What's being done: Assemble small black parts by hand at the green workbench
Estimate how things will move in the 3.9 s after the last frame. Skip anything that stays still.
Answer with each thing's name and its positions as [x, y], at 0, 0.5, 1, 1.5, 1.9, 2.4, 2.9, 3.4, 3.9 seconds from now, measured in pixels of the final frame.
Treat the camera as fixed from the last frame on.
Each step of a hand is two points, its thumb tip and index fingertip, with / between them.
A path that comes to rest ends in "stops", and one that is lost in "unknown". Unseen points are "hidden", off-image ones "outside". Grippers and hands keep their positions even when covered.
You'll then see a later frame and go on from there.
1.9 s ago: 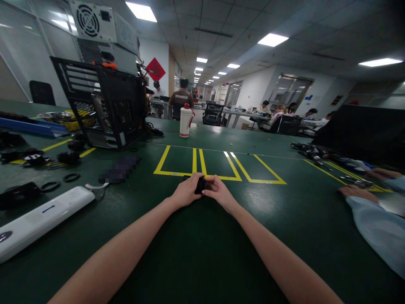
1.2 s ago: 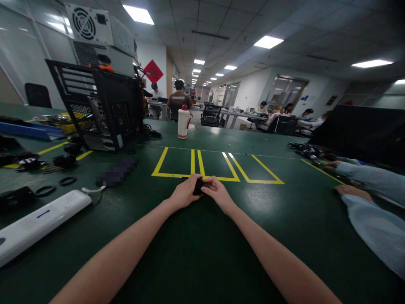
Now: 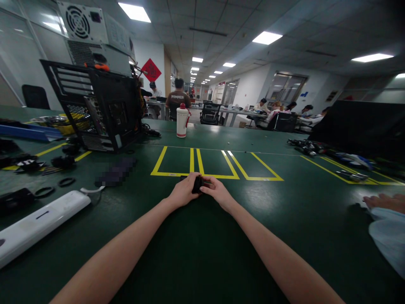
left hand: [200, 193]/[202, 177] [200, 194]/[202, 177] [200, 194]/[201, 177] [200, 193]/[202, 177] [201, 193]/[202, 177] [201, 194]/[201, 176] [201, 193]/[202, 177] [200, 193]/[202, 175] [197, 188]/[195, 169]

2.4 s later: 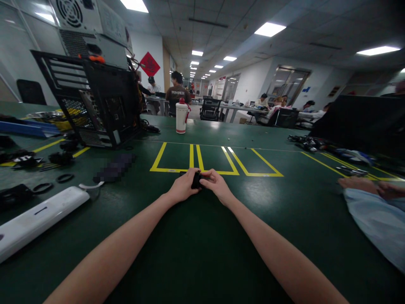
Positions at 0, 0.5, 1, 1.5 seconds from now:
left hand: [200, 189]/[201, 172] [200, 189]/[201, 172] [200, 189]/[201, 171] [197, 183]/[194, 165]

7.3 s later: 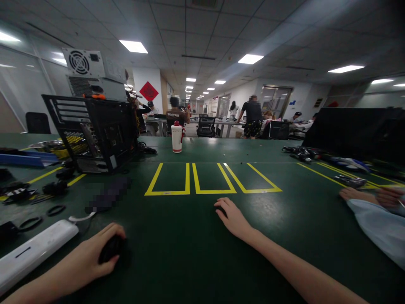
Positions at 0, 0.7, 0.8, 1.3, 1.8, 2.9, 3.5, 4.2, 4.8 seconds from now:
small black plastic housing: [111, 248] [195, 195] [193, 195] [194, 199] stops
small black plastic ring: [220, 210] [202, 195] [201, 195] hidden hidden hidden hidden hidden hidden
left hand: [126, 246]/[133, 231] [201, 204]/[199, 187] [200, 204]/[198, 189] [199, 209]/[199, 187] stops
right hand: [219, 212]/[214, 206] [200, 196]/[199, 190] [200, 196]/[198, 190] [200, 201]/[198, 192] stops

